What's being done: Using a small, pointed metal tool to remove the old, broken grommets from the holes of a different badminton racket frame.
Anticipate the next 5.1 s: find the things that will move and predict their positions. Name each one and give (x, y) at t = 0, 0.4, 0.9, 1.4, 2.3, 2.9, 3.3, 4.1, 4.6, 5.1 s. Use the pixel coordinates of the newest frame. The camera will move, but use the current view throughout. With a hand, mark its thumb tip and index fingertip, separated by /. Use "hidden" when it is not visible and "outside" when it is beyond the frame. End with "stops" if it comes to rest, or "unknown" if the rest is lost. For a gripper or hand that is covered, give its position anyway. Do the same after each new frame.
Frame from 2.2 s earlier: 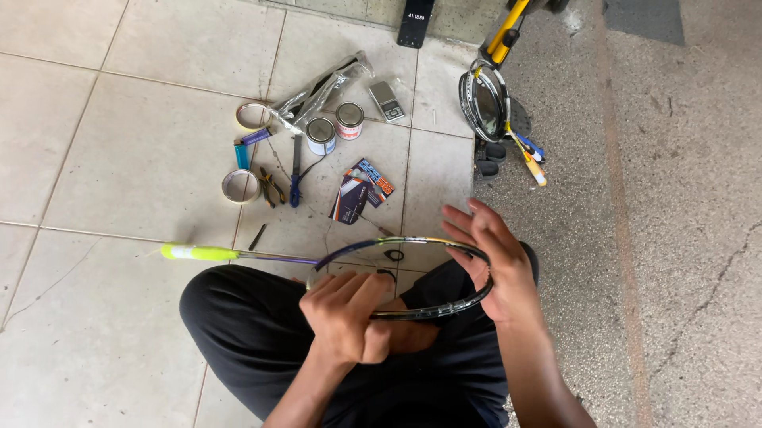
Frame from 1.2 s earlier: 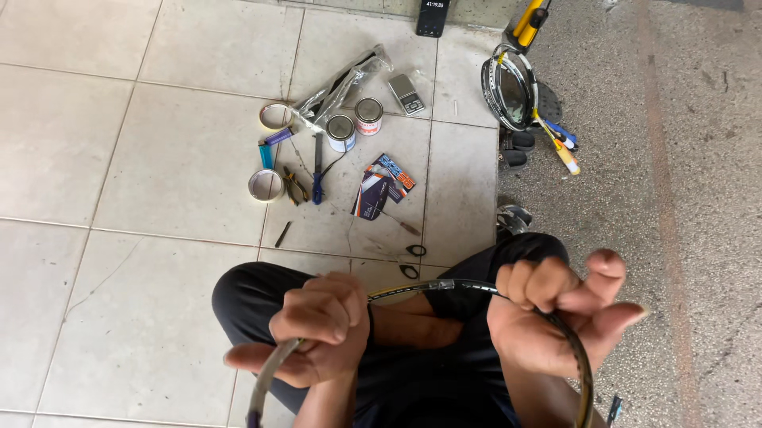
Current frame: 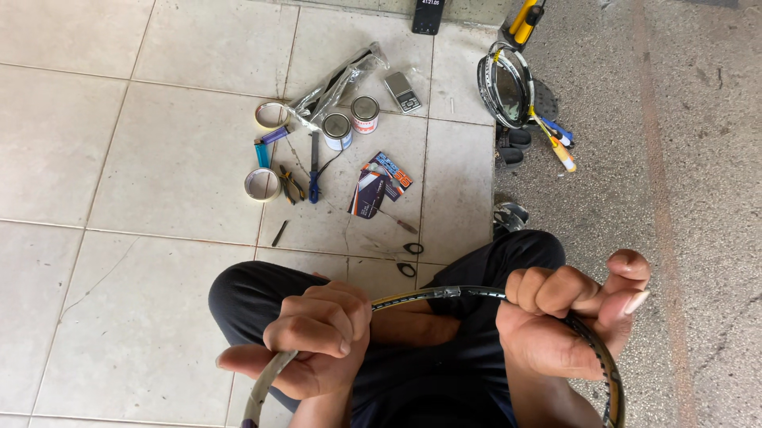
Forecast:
unstrung badminton racket with neon yellow grip: (443, 292) (445, 292) (445, 292) (443, 293) (254, 402) (290, 225) (268, 237) (283, 249) (269, 257) (271, 260)
left hand: (225, 367)/(339, 354) (226, 364)/(340, 351) (229, 356)/(343, 350) (223, 389)/(344, 365) (235, 350)/(342, 345) (252, 262)/(292, 262) (232, 254)/(265, 243) (405, 332)/(360, 294) (415, 289)/(370, 284) (418, 297)/(379, 290)
right hand: (635, 307)/(609, 272) (638, 343)/(610, 269) (612, 367)/(602, 269) (594, 295)/(598, 275) (609, 269)/(571, 242) (492, 223)/(460, 186) (471, 194)/(431, 176) (447, 202)/(435, 193) (450, 214)/(446, 197) (434, 224)/(441, 210)

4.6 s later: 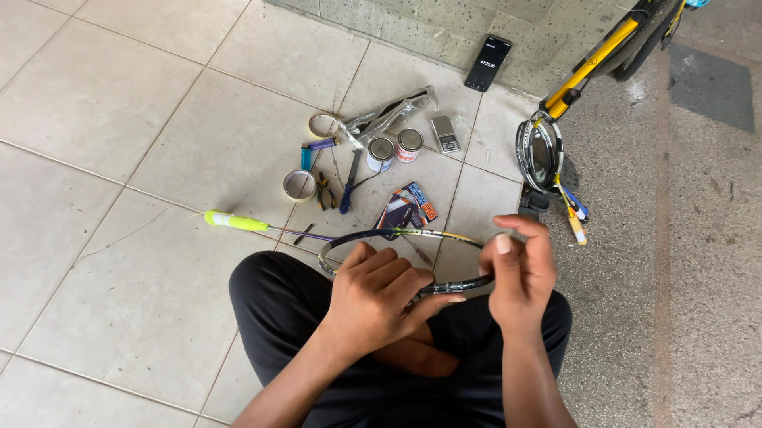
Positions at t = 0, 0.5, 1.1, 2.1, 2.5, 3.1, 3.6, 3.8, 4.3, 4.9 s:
left hand: (463, 299)/(421, 287) (466, 307)/(429, 293) (468, 302)/(428, 297) (448, 299)/(422, 285) (448, 302)/(420, 285) (451, 301)/(424, 275) (447, 296)/(420, 276) (451, 298)/(418, 275) (452, 299)/(417, 279) (464, 306)/(424, 273)
right hand: (504, 241)/(500, 226) (488, 247)/(497, 235) (489, 247)/(491, 234) (488, 248)/(495, 238) (488, 248)/(495, 240) (489, 248)/(495, 237) (491, 247)/(494, 237) (492, 245)/(497, 235) (493, 248)/(499, 243) (495, 250)/(498, 244)

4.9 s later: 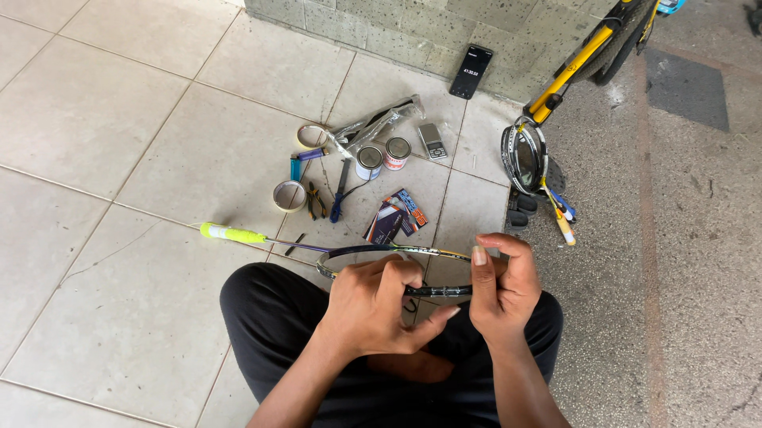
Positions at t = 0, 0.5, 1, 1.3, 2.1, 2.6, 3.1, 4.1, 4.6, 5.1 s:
unstrung badminton racket with neon yellow grip: (329, 252) (330, 254) (329, 254) (330, 252) (334, 220) (313, 197) (315, 192) (342, 195) (346, 188) (332, 200)
small pointed metal tool: (407, 258) (407, 258) (407, 258) (407, 258) (407, 258) (413, 271) (420, 243) (421, 248) (431, 251) (421, 253)
left hand: (452, 309)/(411, 277) (439, 305)/(408, 289) (440, 307)/(410, 295) (431, 323)/(413, 287) (311, 192)/(344, 207) (295, 170)/(310, 162) (302, 169)/(307, 160) (341, 183)/(339, 174) (350, 178)/(344, 172) (339, 192)/(327, 186)
right hand: (480, 253)/(482, 247) (481, 258)/(483, 251) (480, 263)/(482, 254) (483, 259)/(486, 250) (452, 241)/(454, 229) (419, 267)/(417, 253) (430, 244)/(423, 236) (434, 251)/(425, 244) (437, 249)/(433, 244) (425, 248)/(421, 244)

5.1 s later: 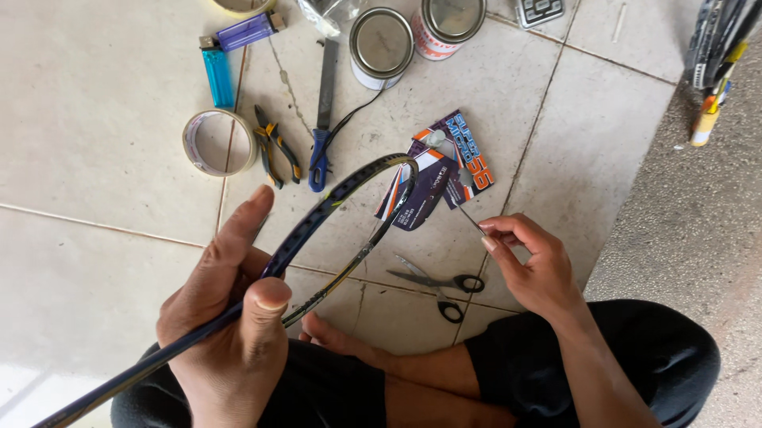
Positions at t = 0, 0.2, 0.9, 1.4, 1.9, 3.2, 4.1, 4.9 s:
unstrung badminton racket with neon yellow grip: (262, 285) (273, 290) (447, 279) (454, 292) (453, 296) (450, 327) (473, 407) (470, 409)
small pointed metal tool: (473, 221) (488, 219) (475, 260) (466, 276) (475, 276) (453, 273) stops
left hand: (272, 290)/(256, 198) (282, 306)/(272, 208) (509, 298)/(482, 213) (522, 316)/(496, 226) (521, 317)/(495, 229) (518, 352)/(464, 288) (522, 390)/(480, 405) (513, 388)/(477, 405)
right hand: (489, 240)/(481, 228) (504, 243)/(497, 230) (509, 278)/(499, 269) (491, 284)/(476, 273) (493, 280)/(481, 269) (494, 300)/(472, 275) (490, 282)/(472, 270) (482, 285)/(474, 278)

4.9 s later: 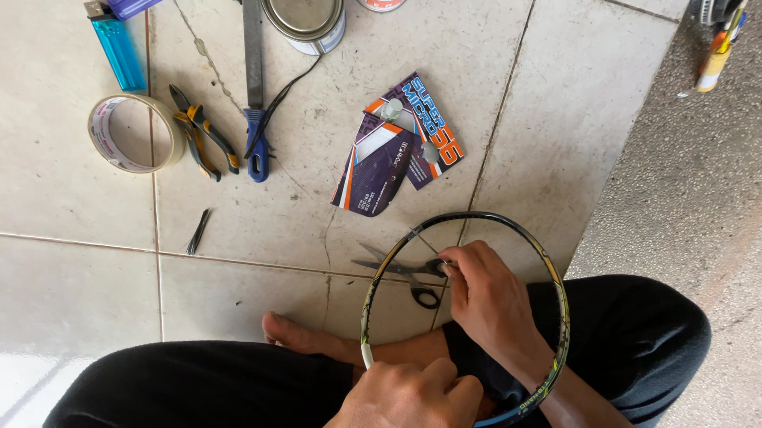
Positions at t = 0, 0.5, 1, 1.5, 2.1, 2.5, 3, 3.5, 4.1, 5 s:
unstrung badminton racket with neon yellow grip: (435, 410) (423, 401) (351, 319) (318, 293) (187, 264) (182, 263) (175, 262) (72, 281) outside (25, 283)
small pointed metal tool: (431, 248) (429, 253) (440, 258) (446, 246) (504, 258) (499, 268) (509, 259) (483, 192) (462, 166) (468, 169)
left hand: (482, 385)/(442, 407) (502, 417)/(436, 393) (418, 315)/(376, 320) (372, 270)/(330, 311) (152, 199)/(218, 234) (150, 198)/(215, 232) (148, 193)/(210, 230) (4, 215)/outside outside outside
right hand: (454, 268)/(445, 261) (450, 273)/(443, 264) (458, 272)/(449, 265) (468, 268)/(462, 258) (536, 278)/(528, 272) (526, 282)/(515, 275) (533, 275)/(525, 267) (515, 212)/(503, 206) (491, 181)/(478, 175) (490, 185)/(481, 182)

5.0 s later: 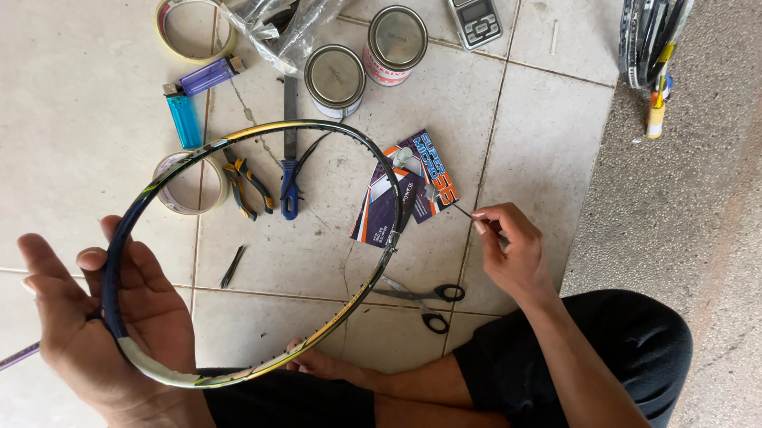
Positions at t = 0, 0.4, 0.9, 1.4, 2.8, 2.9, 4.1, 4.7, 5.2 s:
unstrung badminton racket with neon yellow grip: (111, 311) (149, 300) (173, 282) (175, 283) (177, 281) (175, 281) (181, 281) (180, 282) (166, 288)
small pointed metal tool: (463, 210) (505, 240) (432, 284) (431, 292) (437, 292) (444, 288) (431, 309) (439, 305) (455, 219)
left hand: (31, 275)/(28, 241) (65, 283)/(83, 240) (107, 272)/(136, 227) (111, 272)/(140, 225) (118, 271)/(147, 225) (117, 270)/(147, 225) (120, 272)/(146, 227) (124, 267)/(151, 226) (122, 271)/(141, 232)
right hand: (483, 223)/(475, 220) (526, 271)/(524, 258) (458, 298)/(449, 290) (452, 308)/(451, 304) (467, 302)/(466, 307) (461, 300)/(469, 304) (458, 315)/(459, 319) (474, 316)/(459, 310) (479, 235)/(466, 226)

